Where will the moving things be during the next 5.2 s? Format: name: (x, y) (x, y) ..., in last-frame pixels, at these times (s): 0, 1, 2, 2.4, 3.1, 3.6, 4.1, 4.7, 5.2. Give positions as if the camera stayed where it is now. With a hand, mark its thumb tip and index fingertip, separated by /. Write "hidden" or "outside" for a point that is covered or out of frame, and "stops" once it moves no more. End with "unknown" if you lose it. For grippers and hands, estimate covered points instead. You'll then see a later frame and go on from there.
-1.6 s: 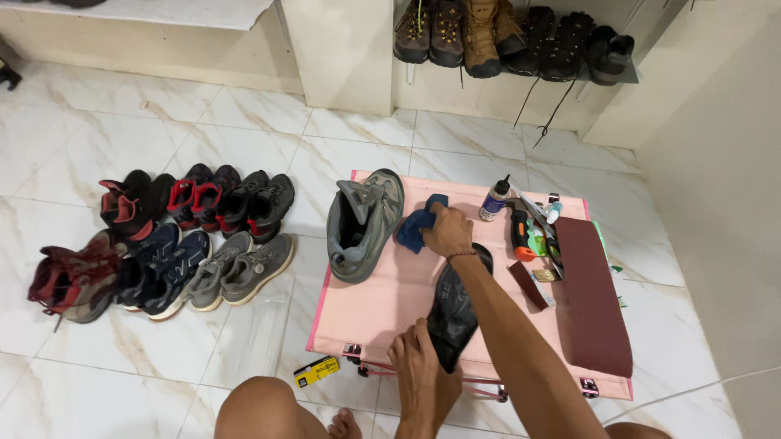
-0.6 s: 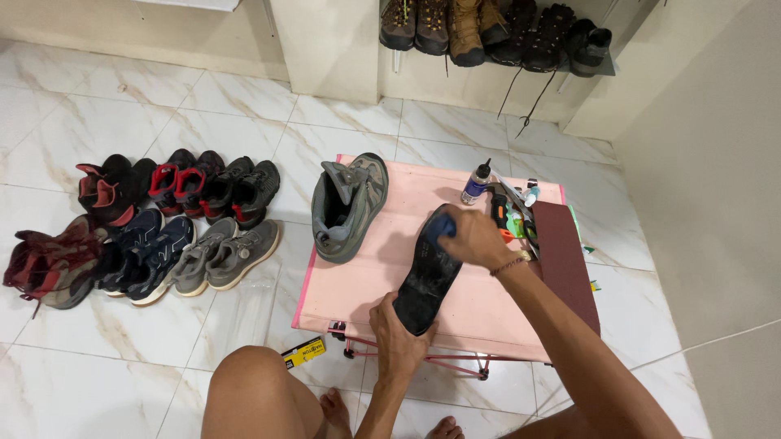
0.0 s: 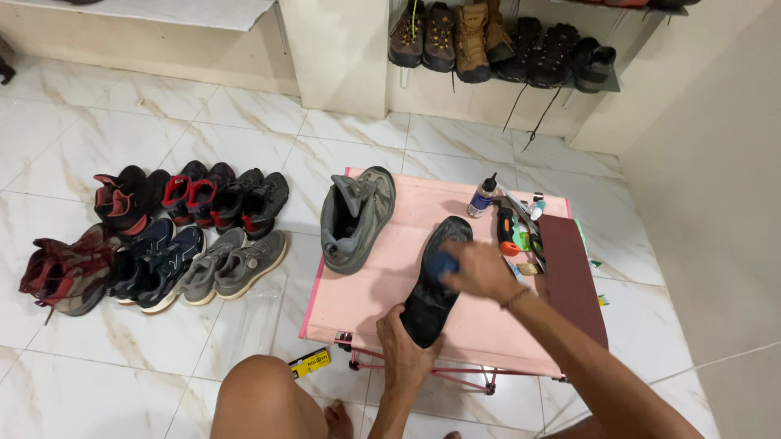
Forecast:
blue cloth: (442, 262) (449, 262) (444, 265) (420, 305) (408, 330) (439, 287) (436, 272) (452, 243) (429, 195)
left hand: (442, 336)/(405, 307) (438, 339)/(394, 311) (438, 342)/(396, 316) (436, 344)/(392, 318) (422, 349)/(395, 317) (438, 339)/(420, 346) (438, 344)/(399, 326) (436, 341)/(397, 323) (451, 349)/(416, 325)
right hand: (447, 277)/(443, 252) (442, 284)/(447, 256) (458, 282)/(442, 261) (430, 304)/(411, 295) (420, 333)/(430, 340) (443, 296)/(450, 291) (438, 293)/(433, 263) (462, 275)/(445, 238) (427, 214)/(433, 182)

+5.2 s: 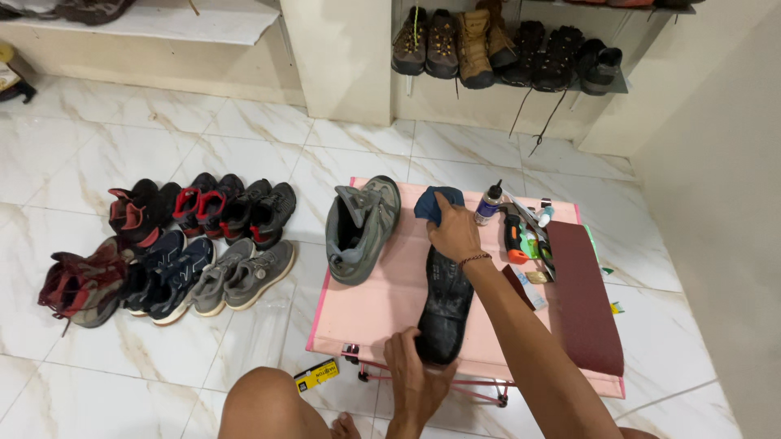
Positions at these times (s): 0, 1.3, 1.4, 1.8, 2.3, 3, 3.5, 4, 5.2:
black shoe sole: (447, 299) (443, 319) (441, 321) (443, 320) (445, 322) stops
blue cloth: (434, 202) (421, 220) stops
small piece of maroon sandpaper: (525, 288) hidden hidden hidden hidden hidden hidden hidden (465, 265)
left hand: (458, 359)/(423, 334) (476, 333)/(460, 296) (479, 330)/(460, 298) (473, 337)/(458, 300) (470, 341)/(460, 305) stops
right hand: (432, 222)/(437, 190) (471, 276)/(473, 275) (469, 277)/(472, 274) (474, 279)/(472, 268) (472, 291)/(474, 284) (471, 279)/(473, 265) (472, 291)/(472, 286) (469, 272)/(472, 268) (467, 269)/(469, 268)

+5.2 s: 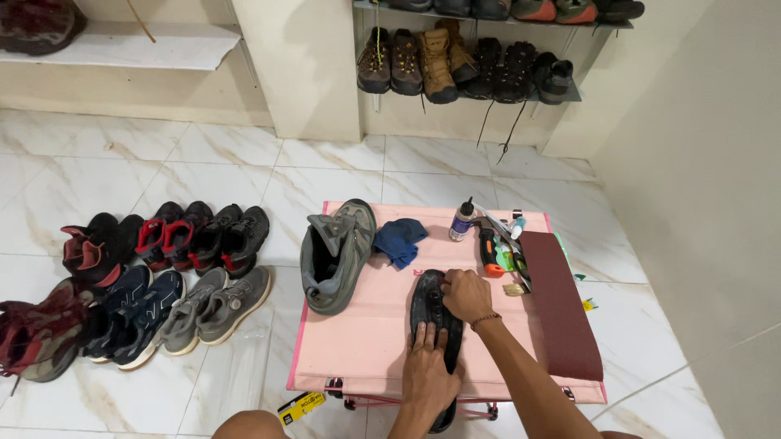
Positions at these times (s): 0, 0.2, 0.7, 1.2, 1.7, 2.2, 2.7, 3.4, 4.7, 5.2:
black shoe sole: (434, 341) (435, 343) (436, 342) (434, 343) (433, 343) (433, 342) (436, 339) (438, 356) stops
small piece of maroon sandpaper: (445, 284) (448, 304) (443, 296) (442, 294) (439, 290) (436, 290) (488, 310) (453, 308) (442, 293) hidden
left hand: (460, 361)/(443, 328) (461, 364)/(442, 331) (461, 363)/(443, 329) (460, 361)/(440, 329) (459, 359)/(442, 330) (458, 363)/(441, 327) (466, 348)/(443, 329) (428, 306)/(414, 294) (444, 341)/(418, 299) (442, 340)/(416, 300)
right hand: (448, 287)/(449, 285) (455, 308)/(456, 310) (448, 300)/(449, 307) (448, 299)/(446, 305) (443, 296)/(445, 295) (437, 296)/(443, 296) (480, 291)/(481, 292) (450, 308)/(454, 305) (442, 295)/(447, 297) (443, 299)/(447, 301)

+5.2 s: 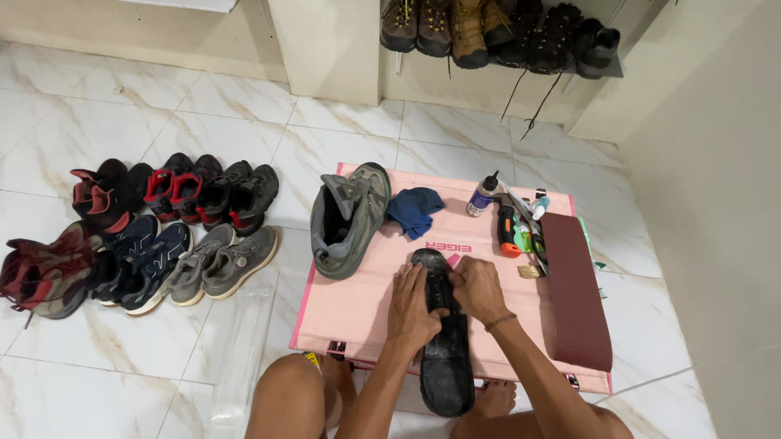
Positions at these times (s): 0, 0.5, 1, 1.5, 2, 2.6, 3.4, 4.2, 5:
small piece of maroon sandpaper: hidden hidden hidden hidden hidden hidden hidden (458, 263) (463, 284)
left hand: (449, 314)/(425, 272) (452, 316)/(427, 272) (451, 318)/(425, 272) (452, 315)/(425, 268) (454, 315)/(426, 270) (453, 315)/(427, 269) (456, 316)/(427, 271) (467, 314)/(433, 267) (459, 314)/(431, 269)
right hand: (452, 274)/(457, 276) (450, 267)/(455, 267) (449, 268)/(457, 273) (463, 277)/(469, 283) (451, 263)/(454, 265) (467, 277)/(471, 284) (456, 268)/(463, 275) (456, 267)/(462, 264) (466, 284)/(473, 293)

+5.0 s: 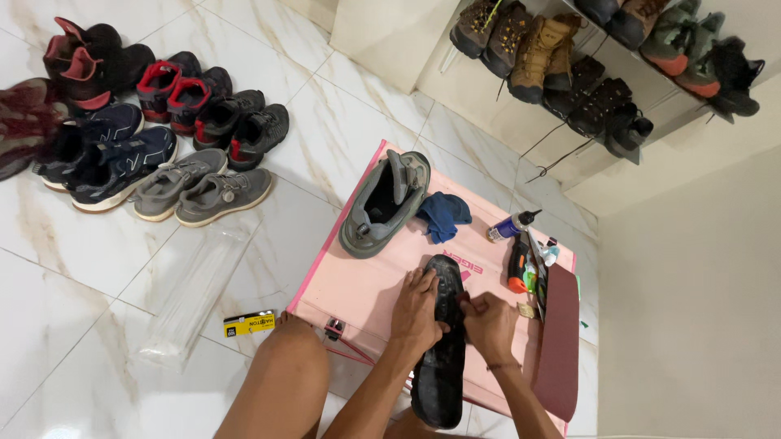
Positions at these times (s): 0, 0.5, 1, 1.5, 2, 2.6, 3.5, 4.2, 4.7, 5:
small piece of maroon sandpaper: (464, 302) (461, 284) (459, 325) (463, 315) (462, 320) (460, 326) (455, 341) (453, 341) (455, 317) (453, 328)
right hand: (465, 304)/(471, 314) (456, 283)/(463, 285) (458, 307)/(464, 312) (460, 305)/(467, 311) (465, 300)/(470, 307) (459, 313)/(466, 319) (454, 328)/(462, 331) (454, 331)/(462, 334) (458, 315)/(464, 320) (453, 330)/(459, 335)

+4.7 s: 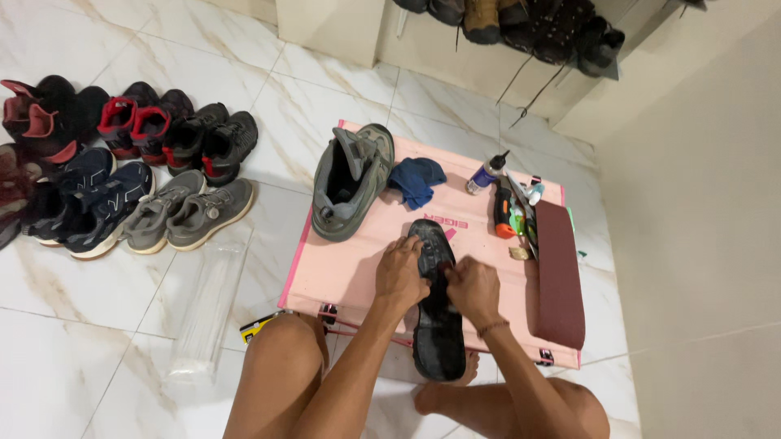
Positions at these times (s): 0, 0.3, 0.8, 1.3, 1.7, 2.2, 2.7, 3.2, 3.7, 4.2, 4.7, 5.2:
small piece of maroon sandpaper: (448, 276) (447, 286) (443, 269) (439, 253) (435, 240) (435, 253) (430, 247) (429, 251) (427, 247) (428, 242) (429, 243) (428, 250)
left hand: (429, 282)/(422, 243) (429, 283)/(421, 244) (429, 283)/(421, 244) (430, 286)/(420, 247) (430, 286)/(422, 248) (432, 286)/(420, 253) stops
right hand: (449, 272)/(457, 276) (447, 288)/(455, 291) (451, 257)/(457, 259) (443, 248)/(447, 246) (439, 245)/(444, 246) (436, 245)/(439, 245) (428, 246)/(432, 246) (426, 247)/(430, 244) (425, 239)/(431, 238) (427, 240)/(432, 240) stops

